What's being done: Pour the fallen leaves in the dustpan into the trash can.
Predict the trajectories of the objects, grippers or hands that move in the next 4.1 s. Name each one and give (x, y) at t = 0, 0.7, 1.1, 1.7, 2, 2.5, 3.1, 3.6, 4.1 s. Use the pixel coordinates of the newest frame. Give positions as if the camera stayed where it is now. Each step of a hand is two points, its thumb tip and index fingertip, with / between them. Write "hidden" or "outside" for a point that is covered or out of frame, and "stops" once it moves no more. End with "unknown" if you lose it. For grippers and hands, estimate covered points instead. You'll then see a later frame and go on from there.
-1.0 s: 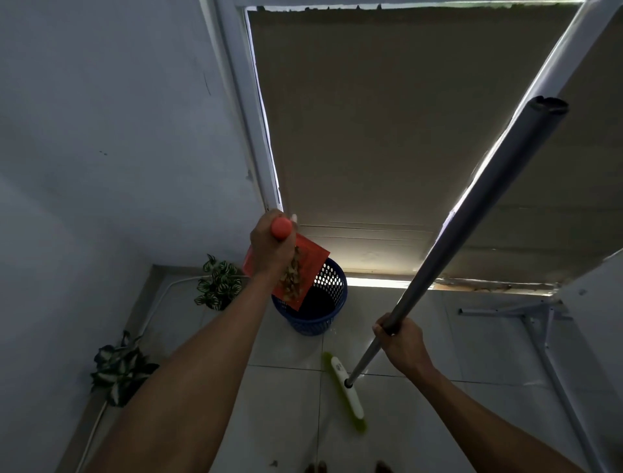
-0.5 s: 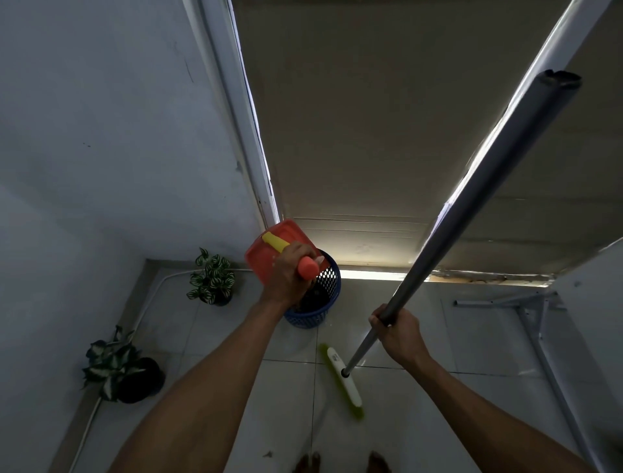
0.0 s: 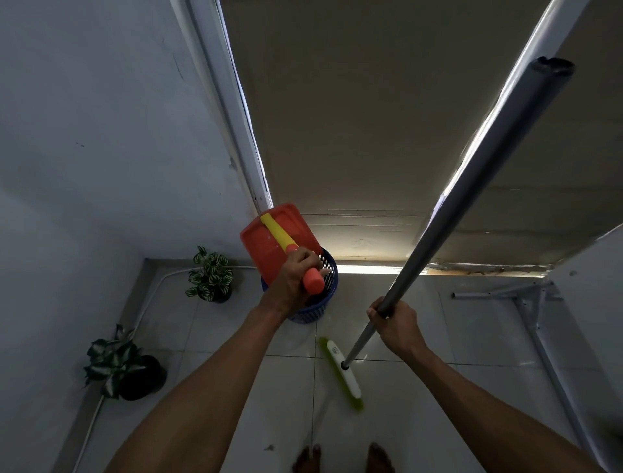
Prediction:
red dustpan with yellow handle: (277, 244) (286, 250) (300, 276) (224, 444) outside outside outside outside outside
broom with gray pole and green bristles: (422, 254) (422, 260) (382, 243) (276, 281) (125, 428) outside outside outside outside
left hand: (326, 274)/(319, 269) (340, 289)/(331, 285) (293, 232)/(280, 238) (157, 309)/(127, 314) outside outside outside outside outside
right hand: (371, 309)/(371, 311) (372, 313)/(373, 313) (360, 300)/(360, 301) (287, 337)/(291, 344) outside outside outside outside outside

